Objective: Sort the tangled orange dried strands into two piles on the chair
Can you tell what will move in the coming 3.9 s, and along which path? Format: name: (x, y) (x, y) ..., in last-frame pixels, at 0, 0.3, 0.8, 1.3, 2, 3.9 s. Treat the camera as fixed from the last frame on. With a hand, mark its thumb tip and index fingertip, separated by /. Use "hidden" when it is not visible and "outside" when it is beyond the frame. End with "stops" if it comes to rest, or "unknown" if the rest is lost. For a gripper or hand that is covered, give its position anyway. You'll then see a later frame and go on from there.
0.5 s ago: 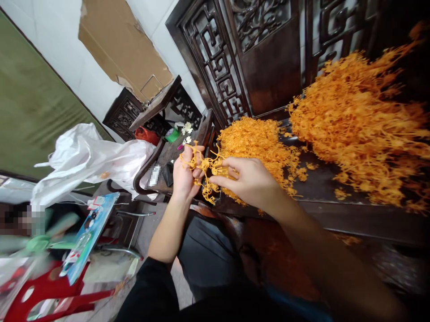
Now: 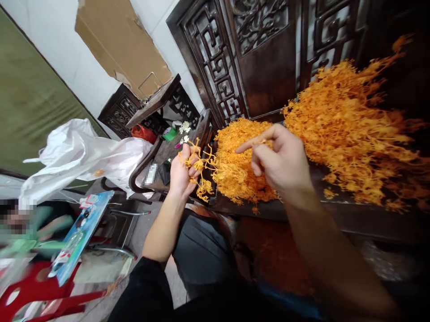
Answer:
orange branched strand: (200, 165) (205, 161) (205, 157) (203, 163) (195, 159) (182, 157)
left hand: (187, 141)/(198, 150) (195, 138)/(204, 147) (192, 139)/(202, 147) (191, 139)/(210, 144) (183, 139)/(197, 150) (163, 141)/(182, 147)
right hand: (250, 146)/(251, 141) (219, 162)/(217, 155) (263, 130)/(265, 138) (245, 146)/(239, 144) (266, 132)/(270, 141) (252, 129)/(250, 132)

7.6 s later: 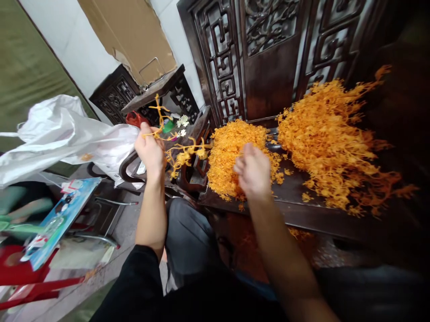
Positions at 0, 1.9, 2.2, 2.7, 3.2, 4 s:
orange branched strand: hidden (181, 139) (194, 137) (134, 127) (173, 137) (180, 138)
right hand: (244, 143)/(245, 157) (206, 166)/(204, 156) (199, 159)/(205, 157) (211, 168)/(211, 179) (237, 154)/(233, 150) (209, 151)/(203, 146)

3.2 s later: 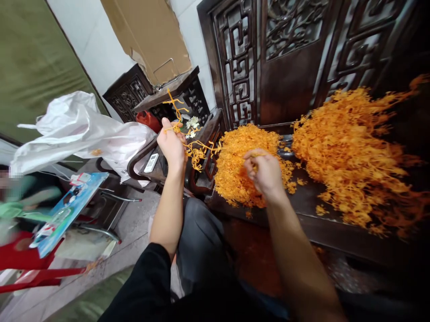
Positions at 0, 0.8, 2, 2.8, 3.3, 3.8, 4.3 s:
orange branched strand: (186, 139) (193, 140) (192, 147) (180, 158) (173, 149) (176, 157) (173, 162)
left hand: (159, 116)/(180, 126) (178, 117)/(195, 130) (179, 124)/(191, 134) (171, 129)/(175, 143) (157, 135)/(159, 148) (164, 134)/(169, 145) (166, 134)/(167, 154)
right hand: (250, 160)/(246, 155) (222, 155)/(215, 149) (200, 166)/(205, 168) (215, 163)/(213, 154) (259, 151)/(255, 158) (228, 154)/(222, 154) (254, 145)/(255, 150)

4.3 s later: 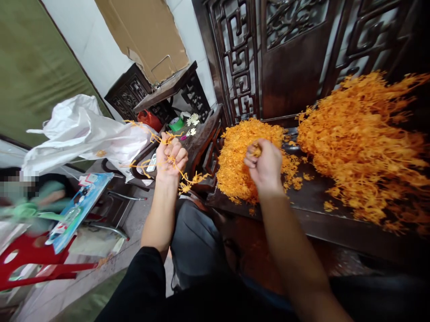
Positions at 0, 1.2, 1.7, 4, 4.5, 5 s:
orange branched strand: (172, 161) (179, 152) (172, 142) hidden hidden hidden
left hand: (163, 133)/(165, 154) (155, 125)/(171, 135) (143, 125)/(161, 132) (221, 216)/(221, 214) (229, 169)/(234, 167) (255, 144)/(247, 129)
right hand: (254, 141)/(255, 146) (207, 175)/(208, 176) (202, 175)/(203, 180) (250, 182)/(243, 170) (263, 165)/(263, 154) (287, 160)/(288, 153)

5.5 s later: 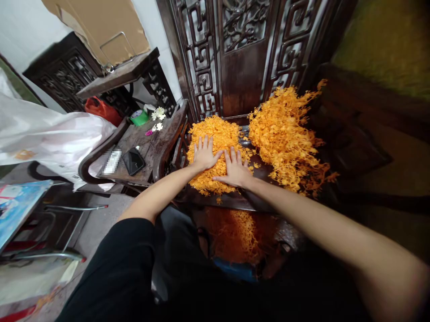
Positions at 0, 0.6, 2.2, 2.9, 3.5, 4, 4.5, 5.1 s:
orange branched strand: hidden hidden (313, 157) (402, 97) (208, 149) (191, 177) (174, 194) (174, 199)
left hand: (222, 150)/(212, 137) (223, 152)/(213, 142) (299, 175)/(289, 162) unknown
right hand: (212, 176)/(226, 150) (212, 172)/(226, 151) (329, 148)/(334, 148) outside (220, 122)/(225, 111) (211, 132)/(213, 125) unknown

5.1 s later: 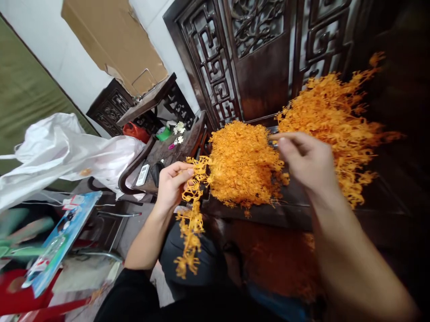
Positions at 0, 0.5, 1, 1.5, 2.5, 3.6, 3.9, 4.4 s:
orange branched strand: (192, 213) (192, 207) (209, 211) (201, 217) (202, 210) (206, 215) (212, 198) (215, 205)
left hand: (197, 170)/(195, 169) (186, 168)/(184, 166) (209, 178)/(209, 177) (210, 188)/(210, 188) (206, 186)/(207, 183) (217, 193)/(208, 200) (213, 178)/(212, 182) (217, 182)/(213, 193)
right hand: (267, 146)/(260, 145) (274, 141)/(273, 150) (226, 177)/(226, 171) (250, 153)/(244, 149) (252, 145)/(245, 148) (251, 146)/(248, 158) (217, 174)/(210, 168) (232, 159)/(230, 171)

